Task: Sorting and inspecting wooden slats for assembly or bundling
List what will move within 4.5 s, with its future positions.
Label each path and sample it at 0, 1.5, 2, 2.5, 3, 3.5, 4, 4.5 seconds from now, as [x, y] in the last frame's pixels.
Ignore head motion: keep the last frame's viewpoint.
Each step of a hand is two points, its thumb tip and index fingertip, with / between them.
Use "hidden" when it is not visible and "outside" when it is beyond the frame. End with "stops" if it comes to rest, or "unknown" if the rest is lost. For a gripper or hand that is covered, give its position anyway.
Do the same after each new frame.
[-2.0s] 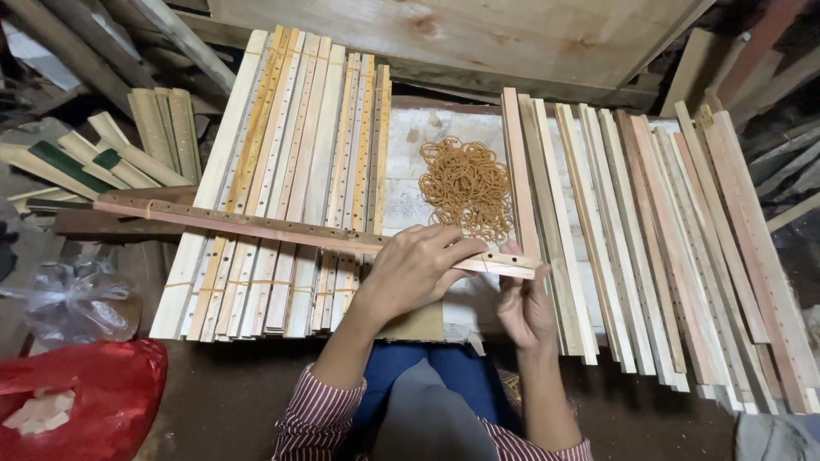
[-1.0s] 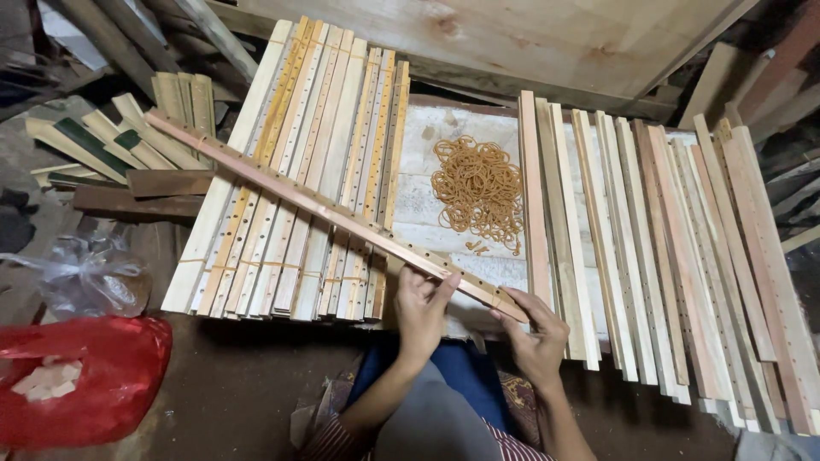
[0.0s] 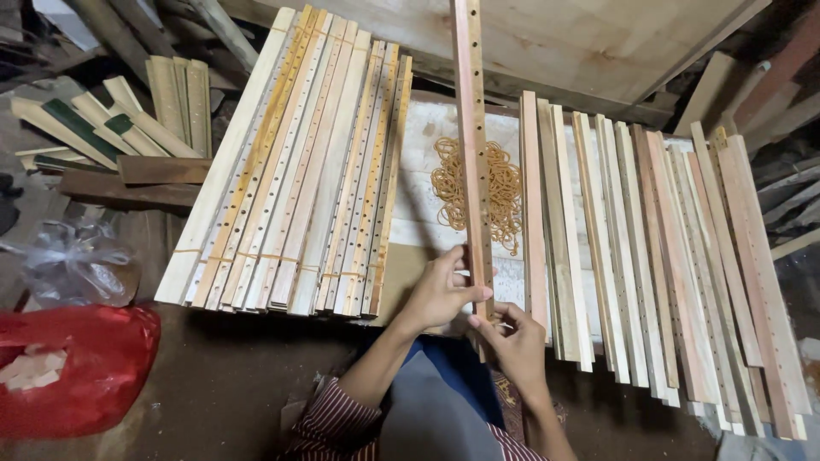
pink and brown wooden slat bundle: [471, 160] [395, 173] [388, 171] [390, 163] [389, 175] stops
left hand: [493, 292]/[482, 262] [401, 317]/[388, 281] [379, 314]/[365, 277] [380, 298]/[370, 273] [429, 302]/[447, 272] [588, 340]/[604, 323] [603, 338]/[622, 318] [614, 315]/[603, 316]
right hand: [473, 320]/[482, 312] [389, 269]/[399, 250] [369, 262]/[385, 236] [378, 270]/[384, 237] [432, 285]/[417, 273] [628, 328]/[634, 319] [627, 332]/[643, 323] [600, 331]/[610, 323]

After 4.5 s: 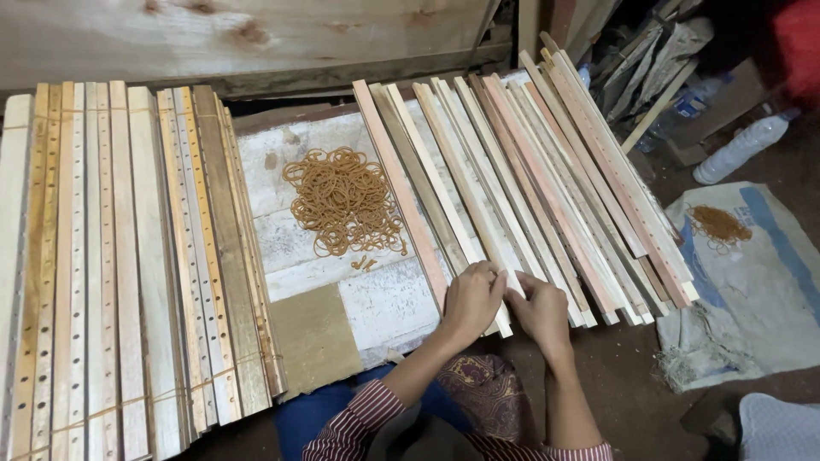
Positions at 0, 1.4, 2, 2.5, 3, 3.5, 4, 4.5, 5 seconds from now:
white and orange wooden slat bundle: [470, 197] [268, 304] [170, 354] [157, 359] [151, 363] [165, 364] [173, 362] stops
tan rubber band: hidden hidden hidden hidden hidden hidden [367, 240] [384, 254] [395, 282]
left hand: [506, 278]/[500, 281] [69, 436]/[83, 380] [320, 305]/[319, 278] [362, 300]/[350, 275] [358, 303]/[355, 278] [365, 317]/[351, 297] [369, 316]/[353, 294] [366, 314]/[353, 293] [366, 314]/[351, 275]
right hand: [506, 294]/[512, 281] [436, 235]/[470, 208] [369, 265]/[395, 243] [373, 277]/[391, 248] [368, 274]/[369, 257] [363, 239]/[354, 234] [368, 236]/[366, 232] [389, 257]/[385, 239] [390, 299]/[391, 273]

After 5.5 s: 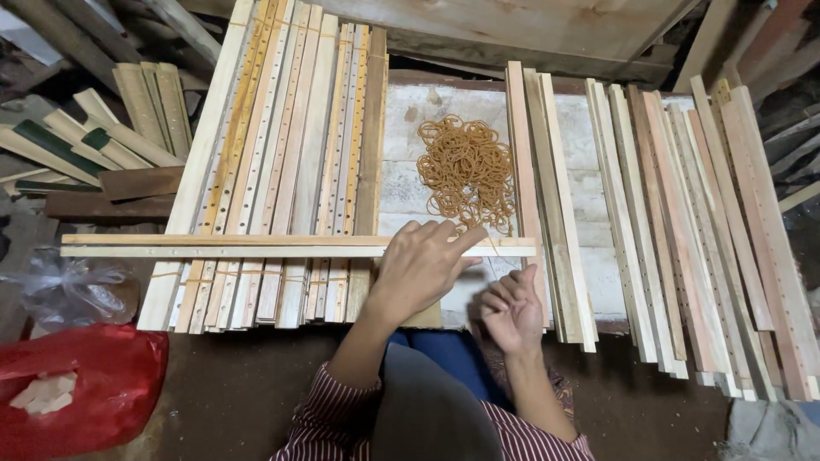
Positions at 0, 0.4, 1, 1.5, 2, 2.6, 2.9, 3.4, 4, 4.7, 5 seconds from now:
white and orange wooden slat bundle: [299, 246] [287, 248] [432, 130] [478, 145] [486, 151] [493, 154] [541, 173] [616, 255] [325, 236] [260, 235] [263, 234]
tan rubber band: [495, 247] [484, 268] [515, 267] [492, 290] [486, 299] [484, 306] [477, 337] [429, 314] [132, 229] [86, 216] [86, 223]
left hand: [478, 261]/[487, 233] [466, 279]/[476, 261] [499, 250]/[453, 215] [503, 253]/[498, 222] [500, 261]/[496, 235] [498, 282]/[494, 257] [499, 308]/[500, 285] [504, 295]/[519, 267] [227, 253]/[244, 217] [462, 264]/[453, 235] [461, 255]/[454, 232]
right hand: [537, 269]/[525, 280] [496, 275]/[498, 254] [518, 272]/[521, 258] [489, 295]/[490, 274] [471, 311]/[466, 308] [472, 298]/[462, 297] [524, 270]/[507, 253] [616, 260]/[623, 238] [555, 244]/[558, 226] [482, 253]/[486, 238] [523, 220]/[492, 217]

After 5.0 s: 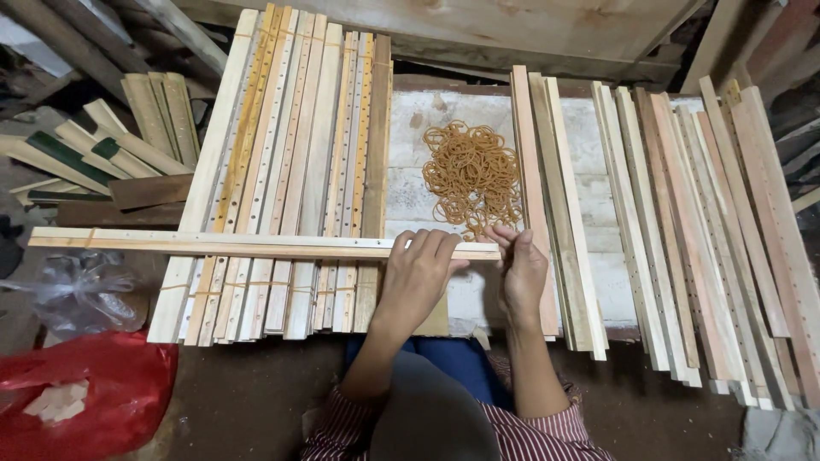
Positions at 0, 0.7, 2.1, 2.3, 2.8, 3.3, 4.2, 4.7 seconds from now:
white and orange wooden slat bundle: [266, 245] [274, 244] [292, 247] [289, 251] [288, 250] [361, 155] [421, 178] [369, 181]
tan rubber band: [91, 238] [95, 233] [109, 238] [106, 237] [118, 220] hidden hidden [362, 53]
tan rubber band: hidden [478, 214] [482, 255] [482, 266] [487, 279] [473, 310] [444, 334] hidden
left hand: [466, 264]/[458, 241] [466, 264]/[459, 243] [479, 263]/[475, 242] [476, 273]/[477, 254] [483, 305]/[459, 315] [447, 270]/[434, 252] [444, 295]/[443, 267] [369, 270]/[363, 255]
right hand: [528, 227]/[497, 224] [480, 211]/[482, 204] [528, 266]/[507, 260] [512, 264]/[496, 257] [504, 280]/[495, 270] [473, 320]/[474, 295] [435, 330]/[424, 312] [377, 290]/[389, 249]

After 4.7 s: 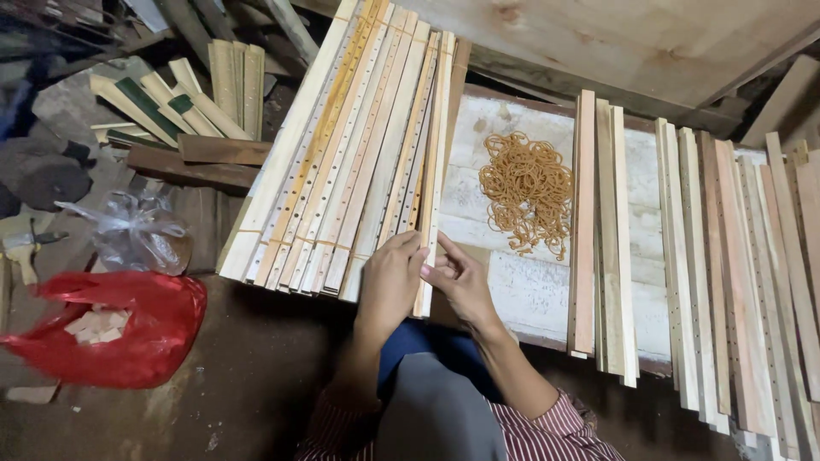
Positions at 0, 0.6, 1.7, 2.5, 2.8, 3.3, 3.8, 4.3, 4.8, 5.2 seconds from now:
white and orange wooden slat bundle: [434, 169] [414, 156] [408, 159] stops
pale cream wooden slat bundle: [676, 259] [676, 259] [676, 259] [688, 260] [674, 271] [666, 284] [681, 309] [443, 230] [373, 214] [359, 220]
left hand: [429, 248]/[422, 235] [397, 287]/[383, 257] [621, 360]/[631, 353] [681, 369]/[673, 347] [690, 347]/[650, 316] [626, 376]/[618, 347] [532, 319]/[539, 288] [332, 226]/[344, 195] [330, 211]/[347, 170] [514, 269]/[504, 243]
right hand: [423, 273]/[439, 237] [390, 244]/[397, 226] [673, 349]/[682, 337] [655, 358]/[668, 356] [648, 372]/[658, 365] [640, 308]/[640, 298] [769, 299]/[782, 282] [657, 249]/[683, 233] [561, 236]/[574, 230] [552, 249]/[564, 243]

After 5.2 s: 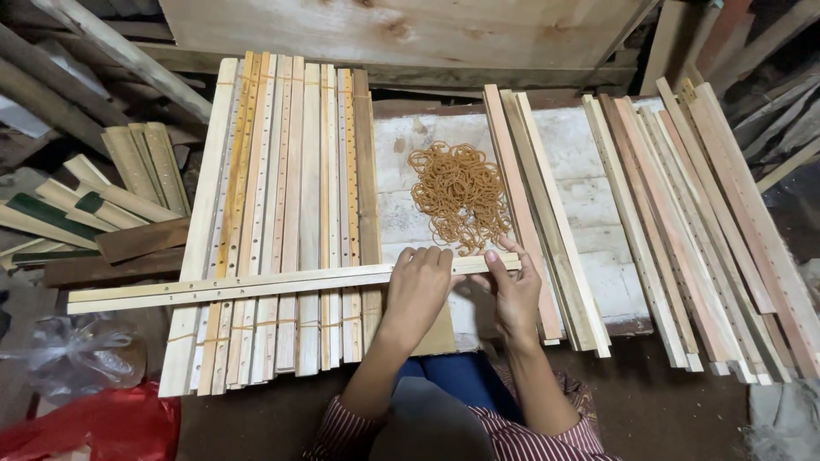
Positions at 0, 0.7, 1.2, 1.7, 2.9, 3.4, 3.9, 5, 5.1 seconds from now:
pale cream wooden slat bundle: [301, 280] [307, 283] [305, 282] [308, 280] [320, 285] [401, 147] [460, 145] [497, 173] [501, 171]
tan rubber band: hidden [466, 217] [487, 240] [538, 263] [508, 296] [517, 276] [489, 287] [504, 303] [504, 302]
left hand: [463, 283]/[446, 261] [462, 285]/[452, 263] [462, 284]/[455, 260] [468, 282]/[456, 257] [483, 308]/[496, 285] [496, 269]/[467, 229] [493, 242]/[485, 216] [519, 271]/[512, 250] [520, 276]/[513, 254]
right hand: [492, 252]/[504, 240] [464, 212]/[468, 211] [490, 230]/[495, 225] [546, 259]/[559, 259] [532, 296]/[532, 281] [527, 291]/[525, 273] [495, 313]/[494, 289] [488, 331]/[475, 322] [502, 297]/[493, 305]

